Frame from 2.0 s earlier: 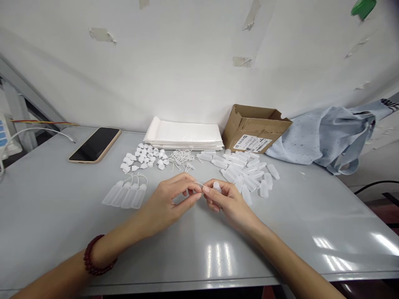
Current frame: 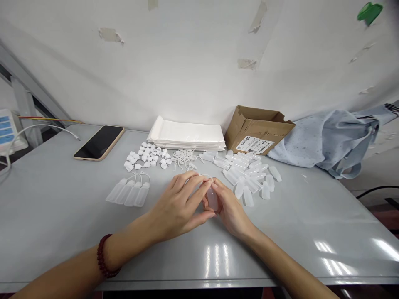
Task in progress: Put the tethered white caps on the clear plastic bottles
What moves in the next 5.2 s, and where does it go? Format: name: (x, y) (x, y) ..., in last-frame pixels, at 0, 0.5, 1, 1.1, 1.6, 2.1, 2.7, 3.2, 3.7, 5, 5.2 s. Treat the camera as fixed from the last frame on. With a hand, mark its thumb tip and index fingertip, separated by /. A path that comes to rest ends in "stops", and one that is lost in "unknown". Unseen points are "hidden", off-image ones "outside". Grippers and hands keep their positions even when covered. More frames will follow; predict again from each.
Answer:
clear plastic bottle: (213, 199) (210, 197) (200, 199) (201, 199) (181, 195) (155, 195) (151, 195) (150, 193) hidden (153, 191) (153, 191)
white tethered cap: (209, 180) (208, 180) (201, 185) (202, 184) (183, 181) (158, 182) (155, 185) (154, 183) hidden (155, 184) (155, 184)
clear plastic bottle: hidden hidden hidden hidden hidden hidden hidden hidden (241, 187) (222, 186) (220, 186)
left hand: (213, 210)/(214, 186) (208, 204)/(214, 185) (197, 203)/(201, 188) (197, 203)/(202, 187) (178, 201)/(182, 188) (152, 204)/(155, 189) (150, 206)/(155, 189) (155, 202)/(160, 182) (187, 171)/(183, 181) (205, 187)/(197, 199) (204, 190)/(194, 201)
right hand: (211, 181)/(206, 194) (210, 182)/(207, 196) (204, 185)/(200, 189) (204, 185)/(200, 192) (198, 191)/(193, 190) (194, 196)/(190, 195) (196, 196)/(192, 196) (203, 190)/(200, 190) (241, 193)/(228, 188) (218, 187)/(211, 183) (217, 186)/(212, 182)

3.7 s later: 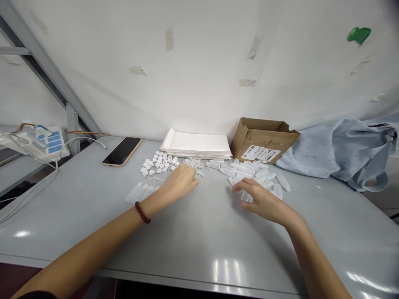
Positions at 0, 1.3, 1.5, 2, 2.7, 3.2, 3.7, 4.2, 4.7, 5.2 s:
clear plastic bottle: (246, 194) (226, 192) (224, 192) (215, 198) (211, 200) (210, 201) (210, 200) (210, 199) (213, 194) (213, 198)
white tethered cap: hidden (203, 197) (203, 197) (204, 201) (207, 196) (211, 192) (210, 189) (210, 190) (212, 186) (214, 186)
left hand: (194, 177)/(190, 186) (210, 191)/(203, 202) (209, 194)/(199, 204) (209, 201)/(198, 209) (212, 194)/(203, 206) (210, 189)/(210, 203) (205, 193)/(209, 191) (207, 195)/(208, 195) (208, 195)/(211, 196) (214, 209)/(216, 187)
right hand: (246, 201)/(233, 195) (222, 192)/(215, 189) (221, 192)/(217, 188) (216, 200)/(211, 193) (211, 200)/(208, 193) (211, 199)/(209, 194) (209, 200)/(208, 190) (210, 199)/(207, 192) (210, 198)/(208, 187) (216, 197)/(208, 187)

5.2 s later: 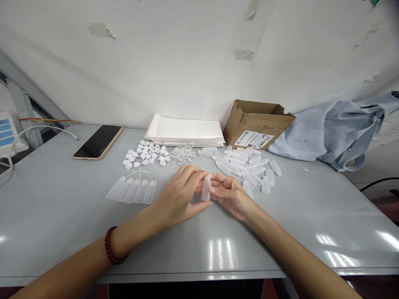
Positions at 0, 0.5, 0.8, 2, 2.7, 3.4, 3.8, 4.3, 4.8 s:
clear plastic bottle: (206, 189) (205, 193) (205, 192) (178, 190) (161, 191) (158, 192) (158, 193) (170, 191) (174, 194)
white tethered cap: (208, 177) (207, 180) (208, 180) (182, 176) (164, 179) (161, 181) (161, 180) (171, 183) (178, 181)
left hand: (208, 200)/(209, 178) (206, 198)/(208, 181) (205, 197)/(208, 180) (181, 196)/(183, 181) (166, 197)/(166, 183) (161, 203)/(164, 182) (161, 203)/(167, 179) (184, 190)/(186, 175) (181, 211)/(179, 185)
right hand: (210, 189)/(201, 178) (211, 180)/(200, 181) (210, 181)/(199, 180) (185, 199)/(181, 177) (167, 204)/(164, 184) (163, 208)/(159, 189) (162, 208)/(160, 189) (211, 167)/(206, 166) (188, 193)/(181, 186)

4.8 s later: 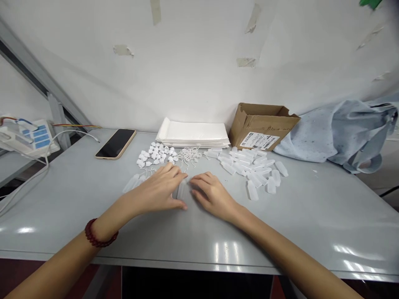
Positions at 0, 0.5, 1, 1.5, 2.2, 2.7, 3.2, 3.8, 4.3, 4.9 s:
clear plastic bottle: (182, 190) (183, 189) (189, 187) (173, 187) (168, 188) (167, 189) (166, 189) (168, 189) (169, 186) (168, 191)
white tethered cap: (185, 179) (184, 177) (192, 173) (174, 176) (168, 177) (167, 178) (167, 177) (169, 177) (170, 173) (167, 177)
left hand: (188, 207)/(186, 183) (188, 204)/(189, 180) (191, 197)/(194, 175) (173, 196)/(177, 178) (170, 198)/(174, 180) (169, 200)/(175, 181) (170, 203)/(175, 177) (171, 199)/(173, 181) (169, 196)/(174, 177) (169, 198)/(172, 183)
right hand: (194, 191)/(188, 184) (193, 183)/(185, 181) (193, 177)/(188, 182) (178, 182)/(177, 179) (174, 194)/(170, 184) (173, 196)/(167, 186) (174, 195)/(169, 186) (176, 191)/(173, 183) (179, 187)/(173, 180) (175, 192)/(169, 183)

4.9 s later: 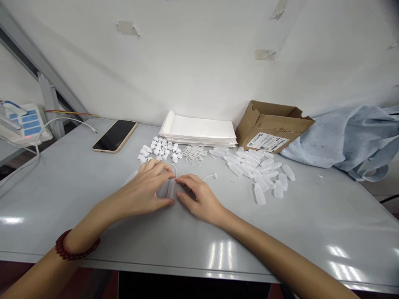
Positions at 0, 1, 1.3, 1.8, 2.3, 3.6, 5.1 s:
clear plastic bottle: (171, 190) (170, 190) (171, 189) (183, 190) stops
white tethered cap: (174, 178) (174, 178) (176, 178) (184, 176) stops
clear plastic bottle: hidden hidden hidden hidden (244, 167) (221, 177) (220, 185)
white tethered cap: (211, 175) (211, 175) (211, 175) (213, 175) (214, 175) (214, 175) (222, 170)
left hand: (172, 198)/(176, 182) (171, 201)/(177, 179) (172, 202)/(177, 178) (182, 201)/(184, 173) (211, 179)/(210, 178) (213, 172)/(209, 183) (222, 192)/(223, 171)
right hand: (179, 192)/(173, 183) (177, 195)/(171, 183) (180, 191)/(175, 182) (193, 183)/(187, 177) (240, 165)/(234, 161) (221, 182)/(217, 173) (224, 179)/(214, 172)

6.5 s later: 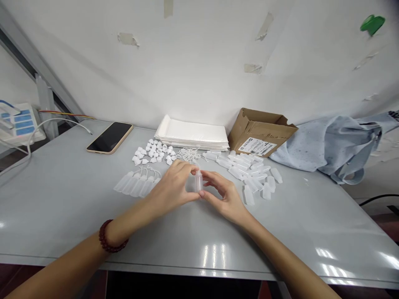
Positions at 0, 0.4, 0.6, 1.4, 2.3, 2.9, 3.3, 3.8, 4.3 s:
clear plastic bottle: hidden (175, 192) (175, 192) (174, 189) (180, 193) (171, 194) (165, 193) (163, 191) (161, 192)
white tethered cap: hidden hidden hidden hidden (181, 182) (174, 182) (168, 182) (165, 180) (163, 181)
clear plastic bottle: (199, 183) (188, 189) (190, 189) (192, 188) (187, 195) (182, 196) (174, 195) (171, 193) (170, 194)
white tethered cap: (199, 171) (189, 176) (192, 176) (195, 177) (188, 183) (181, 184) (174, 183) stops
left hand: (200, 192)/(199, 177) (192, 202)/(190, 178) (195, 206)/(193, 178) (174, 197)/(176, 188) (176, 201)/(181, 189) (165, 201)/(175, 188) (160, 200)/(170, 185) (157, 200)/(169, 182) (161, 205)/(170, 181)
right hand: (201, 193)/(197, 172) (192, 201)/(187, 177) (189, 203)/(189, 173) (192, 198)/(191, 173) (187, 208)/(183, 183) (181, 207)/(178, 183) (172, 206)/(171, 182) (168, 205)/(171, 180) (166, 206)/(170, 181)

